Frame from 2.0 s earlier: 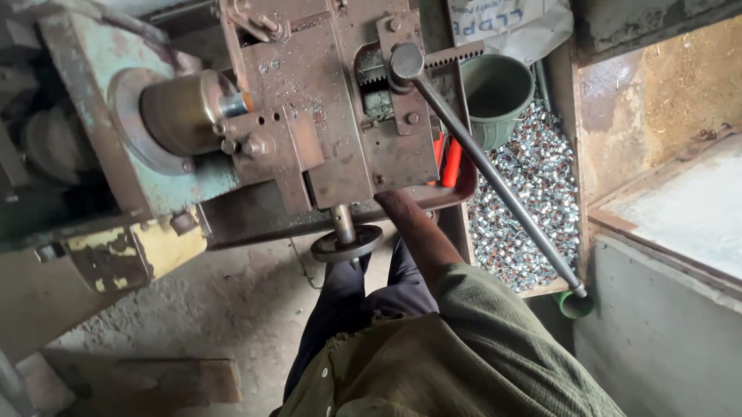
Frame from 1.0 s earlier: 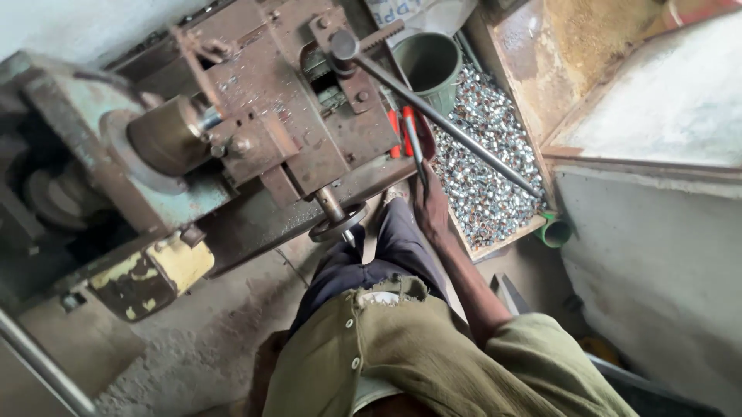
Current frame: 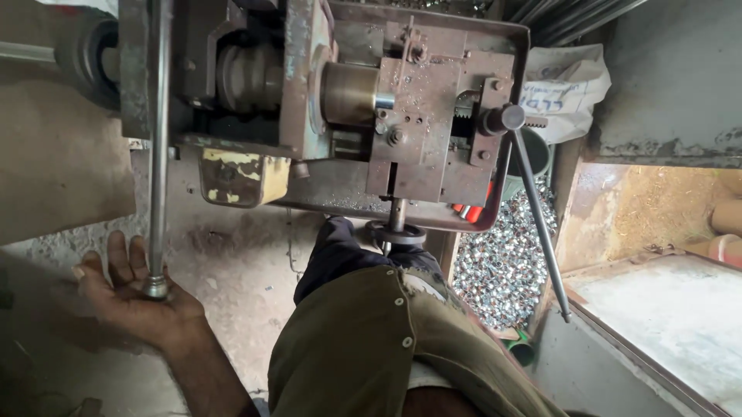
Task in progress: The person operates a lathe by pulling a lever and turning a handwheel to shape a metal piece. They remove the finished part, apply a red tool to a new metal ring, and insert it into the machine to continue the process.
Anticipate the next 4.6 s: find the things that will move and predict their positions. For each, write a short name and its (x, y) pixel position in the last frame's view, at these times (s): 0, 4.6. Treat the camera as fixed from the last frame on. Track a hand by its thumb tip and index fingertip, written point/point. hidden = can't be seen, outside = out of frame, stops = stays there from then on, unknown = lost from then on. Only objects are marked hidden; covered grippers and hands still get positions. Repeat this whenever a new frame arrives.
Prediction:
lathe handwheel: (397, 233) (423, 235)
right hand: (451, 293)/(443, 284) (468, 253)/(432, 270)

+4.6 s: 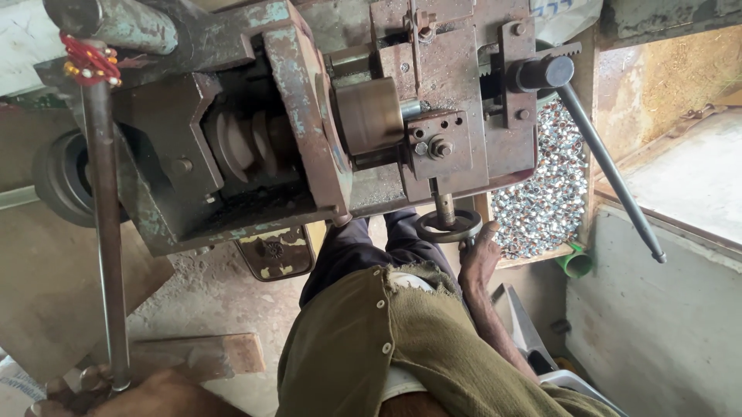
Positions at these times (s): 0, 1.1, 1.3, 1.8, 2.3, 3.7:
long steel lever with knob: hidden (149, 214) (160, 219) (157, 221) (163, 225) (141, 236)
lathe handwheel: (449, 225) (464, 217) (466, 219) (461, 218) (456, 216) (456, 227)
right hand: (498, 227)/(465, 250) (526, 208)/(491, 233) (528, 208)/(496, 236) (459, 223)/(458, 229) (458, 224)/(458, 221) (511, 225)/(484, 249)

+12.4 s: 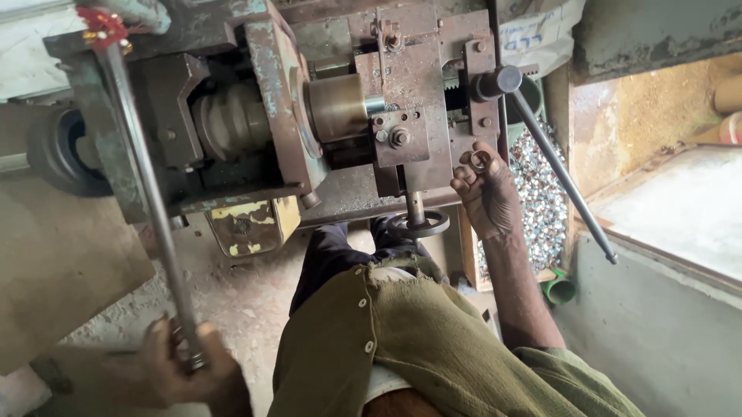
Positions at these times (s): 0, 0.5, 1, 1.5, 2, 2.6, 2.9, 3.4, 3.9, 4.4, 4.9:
small metal ring: (479, 161) (423, 177) (380, 226) (330, 222) (298, 245) (322, 222) (380, 201) (380, 215) (382, 224) (385, 231) (398, 236)
red plastic tube: hidden (478, 151) (478, 151) (478, 151) (470, 128) (483, 160) (484, 199) (439, 228) (428, 230) (431, 232) (422, 235)
right hand: (493, 166)/(477, 147) (423, 192)/(419, 167) (367, 244)/(360, 196) (437, 191)/(438, 183) (467, 143)/(481, 130) (477, 174)/(472, 166) (490, 225)/(478, 203) (453, 249)/(459, 222) (440, 249)/(442, 223) (446, 252)/(445, 226) (429, 247)/(436, 223)

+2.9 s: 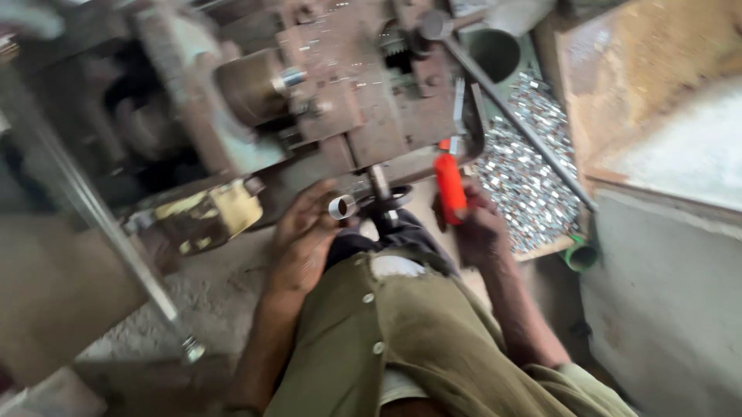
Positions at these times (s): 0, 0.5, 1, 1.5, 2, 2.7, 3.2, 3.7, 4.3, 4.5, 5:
small metal ring: (342, 207) (339, 223) (341, 232) (344, 238) (352, 244) (343, 232) (343, 236) (348, 239) (351, 242) (350, 245) (372, 257)
red plastic tube: (450, 189) (396, 230) (386, 234) (389, 236) (383, 240) (395, 230) (388, 235) (387, 242) (388, 243) (387, 244) (391, 261)
left hand: (328, 220)/(330, 187) (328, 239)/(330, 207) (329, 242)/(330, 221) (335, 245)/(339, 226) (358, 273)/(338, 216) (351, 248)/(337, 221) (351, 254)/(338, 222) (355, 257)/(349, 233) (358, 256)/(348, 230) (359, 259)/(351, 230) (377, 273)/(374, 241)
right hand: (463, 214)/(450, 192) (421, 246)/(422, 217) (410, 246)/(406, 221) (417, 249)/(409, 224) (400, 246)/(403, 221) (425, 238)/(427, 210) (407, 244)/(404, 220) (407, 249)/(403, 224) (407, 248)/(405, 224) (405, 250)/(402, 229) (395, 271)/(394, 237)

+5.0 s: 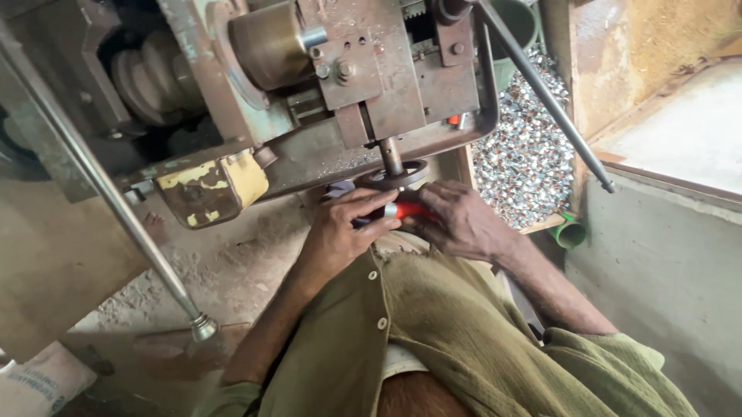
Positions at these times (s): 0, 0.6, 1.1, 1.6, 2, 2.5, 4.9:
lathe handwheel: (397, 175) (397, 175) (397, 175) (397, 175) (397, 175) (406, 133) (405, 129)
small metal ring: (392, 210) (354, 215) hidden hidden hidden hidden hidden
red plastic tube: (414, 211) (486, 180) (482, 111) (482, 89) (482, 89) (482, 89) hidden
left hand: (396, 226)/(394, 194) (366, 222)/(361, 206) (358, 156)/(351, 144) (334, 204)/(328, 192) (282, 282)/(288, 270) (164, 324)/(165, 282) unknown
right hand: (412, 227)/(412, 193) (474, 183)/(477, 169) (476, 121)/(488, 99) (472, 159)/(482, 141) (475, 177)/(477, 168) (424, 178)/(423, 173) (415, 208)/(419, 196)

